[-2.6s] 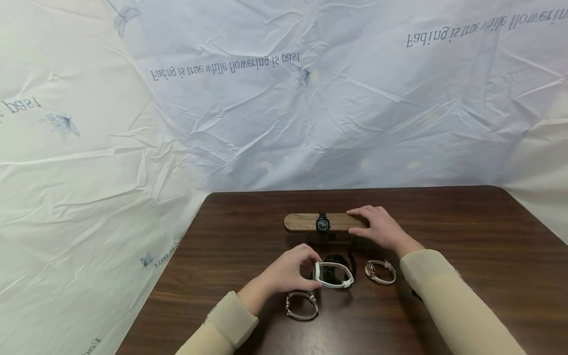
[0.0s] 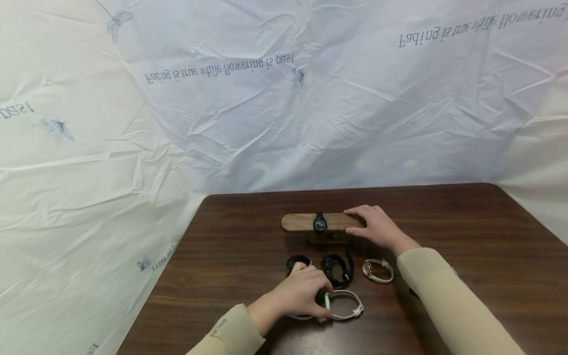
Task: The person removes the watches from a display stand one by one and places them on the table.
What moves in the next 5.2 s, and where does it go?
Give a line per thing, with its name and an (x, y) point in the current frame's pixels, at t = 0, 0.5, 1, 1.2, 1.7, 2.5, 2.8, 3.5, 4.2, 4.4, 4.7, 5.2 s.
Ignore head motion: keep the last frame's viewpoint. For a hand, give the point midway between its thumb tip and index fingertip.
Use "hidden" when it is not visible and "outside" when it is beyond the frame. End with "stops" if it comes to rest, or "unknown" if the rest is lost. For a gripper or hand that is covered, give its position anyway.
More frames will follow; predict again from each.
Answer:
black slim-strap watch with round dial: (319, 224) (319, 224) (319, 224) (319, 224) (319, 224) (321, 225) (320, 225) (314, 224) (298, 224) (296, 225) (291, 225) (289, 225)
left hand: (335, 309) (333, 303) (331, 283) (327, 269) (320, 245) (323, 230) (325, 228) (319, 226) (304, 226) (301, 227) (296, 227) (294, 227)

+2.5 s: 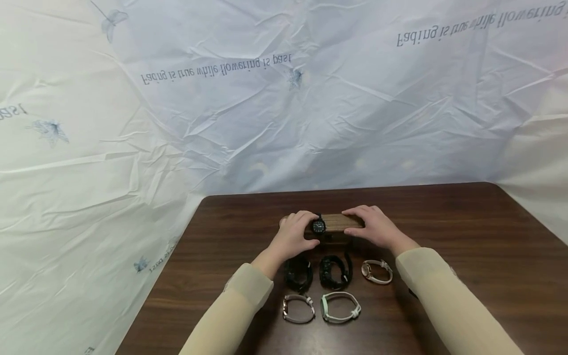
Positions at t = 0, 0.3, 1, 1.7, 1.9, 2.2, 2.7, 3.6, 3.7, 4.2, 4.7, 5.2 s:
black slim-strap watch with round dial: (319, 226) (318, 226) (312, 225) (296, 226) (294, 226) (289, 226) (287, 226) (281, 226) (280, 226) (277, 229) (275, 233) (275, 239)
left hand: (321, 231) (323, 229) (317, 227) (302, 227) (299, 228) (294, 228) (292, 229) (288, 228) (287, 228) (281, 231) (278, 235) (276, 240)

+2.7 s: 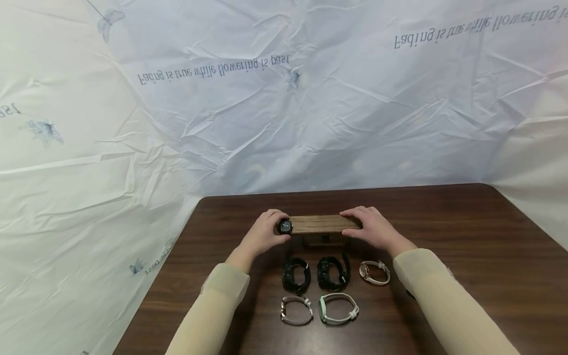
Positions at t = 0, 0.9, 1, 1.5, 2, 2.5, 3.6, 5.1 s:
black slim-strap watch with round dial: (285, 227) (279, 227) (278, 227) (274, 230) (272, 234) (273, 240) (311, 253) (353, 279)
left hand: (290, 230) (286, 229) (285, 229) (279, 232) (275, 236) (274, 241) (311, 251) (351, 277)

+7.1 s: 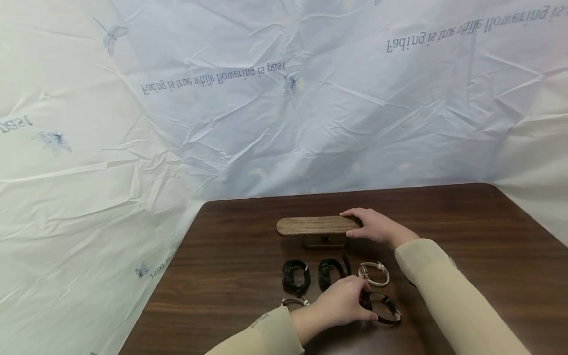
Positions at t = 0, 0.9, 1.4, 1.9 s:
left hand: (379, 310) (377, 315) (376, 312) (366, 299)

